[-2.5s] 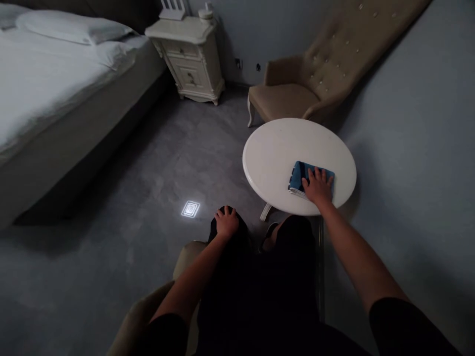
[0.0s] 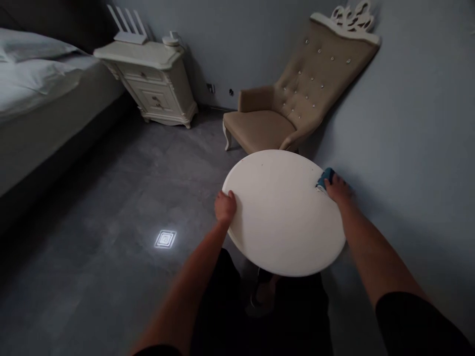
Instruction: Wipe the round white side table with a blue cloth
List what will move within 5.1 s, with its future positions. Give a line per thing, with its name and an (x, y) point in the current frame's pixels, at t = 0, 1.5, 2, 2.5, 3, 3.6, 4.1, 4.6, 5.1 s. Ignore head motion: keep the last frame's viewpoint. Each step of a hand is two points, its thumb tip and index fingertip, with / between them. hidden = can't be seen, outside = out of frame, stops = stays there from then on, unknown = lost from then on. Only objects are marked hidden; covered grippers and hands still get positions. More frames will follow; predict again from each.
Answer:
folded blue cloth: hidden (266, 192) (269, 206) (341, 225) (236, 223) (341, 247) (253, 255) (319, 260) (336, 226)
left hand: (229, 191)/(225, 193) (215, 207)/(215, 198) (218, 257)/(213, 248) (220, 259)/(215, 249) (215, 259)/(210, 252) (221, 257)/(215, 249) (217, 262)/(214, 254) (217, 256)/(210, 246) (229, 182)/(224, 184)

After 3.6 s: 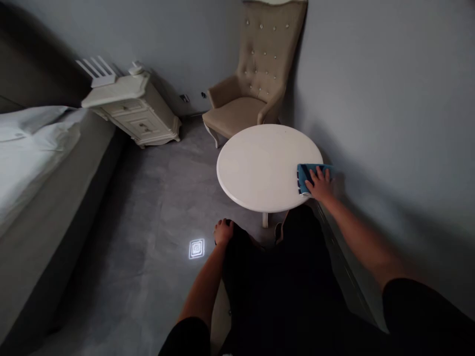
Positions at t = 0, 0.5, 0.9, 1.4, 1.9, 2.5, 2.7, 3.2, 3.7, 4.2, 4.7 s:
folded blue cloth: (315, 179) (248, 204) (298, 192) (310, 166) (297, 135) (301, 187) (299, 182) (282, 128) (285, 163) (280, 169) (272, 126)
left hand: (231, 221)/(226, 219) (229, 224)/(226, 222) (226, 218)/(220, 215) (216, 163)/(215, 167) (218, 161)/(217, 169) stops
right hand: (305, 181)/(309, 171) (238, 216)/(236, 200) (285, 193)/(287, 181) (298, 164)/(301, 156) (289, 130)/(294, 126) (290, 189)/(293, 177) (287, 185)/(290, 173) (274, 128)/(280, 121) (275, 166)/(278, 155) (271, 173)/(271, 161) (264, 124)/(271, 120)

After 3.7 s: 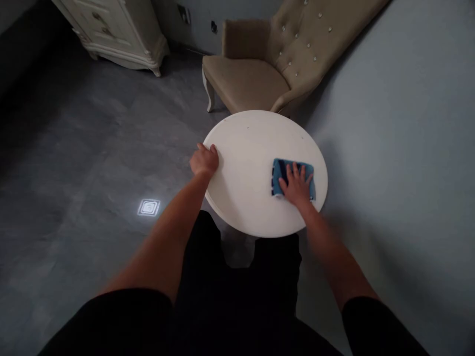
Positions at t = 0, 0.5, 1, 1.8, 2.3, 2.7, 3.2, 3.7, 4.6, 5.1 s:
folded blue cloth: (293, 180) (285, 186) (291, 124) (272, 203) (284, 122) (280, 147) (260, 207) (268, 121) (250, 205) (264, 121)
left hand: (212, 146)/(203, 149) (212, 146)/(203, 148) (212, 145)/(203, 149) (212, 145)/(202, 148) (213, 144)/(204, 149) (213, 145)/(204, 149) (212, 144)/(203, 148) (211, 144)/(204, 149) (201, 144)/(205, 152) (201, 143)/(205, 152)
right hand: (280, 179)/(287, 165) (272, 186)/(277, 170) (285, 117)/(293, 116) (255, 204)/(258, 185) (273, 113)/(281, 110) (267, 143)/(275, 134) (242, 210)/(246, 190) (255, 113)/(264, 106) (233, 206)/(237, 188) (255, 111)/(263, 114)

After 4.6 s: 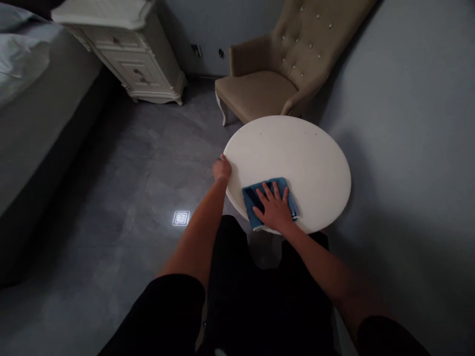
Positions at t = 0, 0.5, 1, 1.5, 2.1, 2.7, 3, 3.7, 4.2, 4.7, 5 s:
folded blue cloth: (269, 204) (275, 124) (263, 162) (267, 191) (266, 129) (270, 195) (259, 208) (249, 136) (235, 141) (282, 222) (336, 210)
left hand: (221, 154)/(225, 160) (221, 153)/(225, 161) (222, 153)/(225, 160) (222, 153)/(225, 159) (222, 153)/(224, 158) (222, 181)/(221, 176) (225, 224)/(227, 224) (218, 225)/(219, 226) (219, 217)/(221, 218) (216, 212)/(211, 208) (233, 227)/(222, 233)
right hand: (254, 206)/(257, 189) (265, 117)/(274, 118) (247, 163)/(252, 150) (253, 196)/(252, 180) (253, 127)/(260, 118) (255, 196)/(260, 180) (241, 212)/(245, 192) (234, 135)/(240, 126) (219, 145)/(221, 139) (270, 236)/(261, 213) (322, 209)/(326, 192)

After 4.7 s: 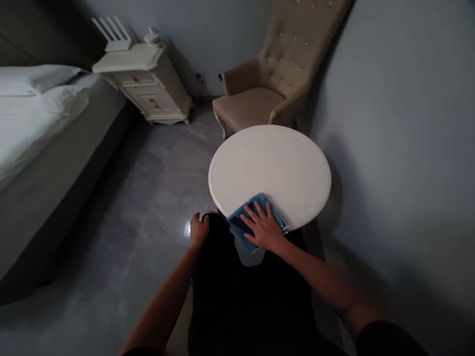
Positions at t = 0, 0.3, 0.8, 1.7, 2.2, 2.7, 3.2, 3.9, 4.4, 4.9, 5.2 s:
folded blue cloth: (257, 222) (311, 209) (319, 189) (320, 172) (297, 135) (223, 144) (308, 142) (229, 147) (308, 151) (250, 151) (229, 156)
left hand: (204, 215)/(201, 212) (218, 228)/(209, 234) (215, 271)/(205, 280) (213, 159)/(211, 164) (214, 159)/(214, 166) (214, 158)/(214, 166) (213, 159)/(214, 166) (210, 156)/(206, 157) (209, 157)/(213, 163) (201, 160)/(203, 161) (199, 156)/(202, 160)
right hand: (245, 234)/(238, 213) (297, 209)/(302, 193) (304, 184)/(313, 173) (307, 166)/(318, 159) (285, 129)/(295, 126) (208, 144)/(213, 141) (298, 134)/(308, 131) (217, 147)/(223, 137) (295, 146)/(304, 140) (237, 149)/(245, 141) (217, 156)/(222, 146)

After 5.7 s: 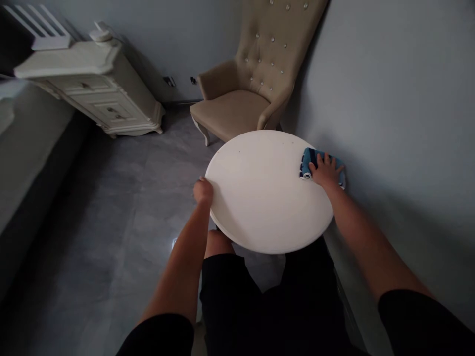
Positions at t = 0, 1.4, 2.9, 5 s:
folded blue cloth: (322, 167) (317, 180) (234, 226) (316, 162)
right hand: (310, 162)/(318, 154) (303, 174)/(311, 166) (217, 239)/(216, 216) (317, 160)/(324, 151)

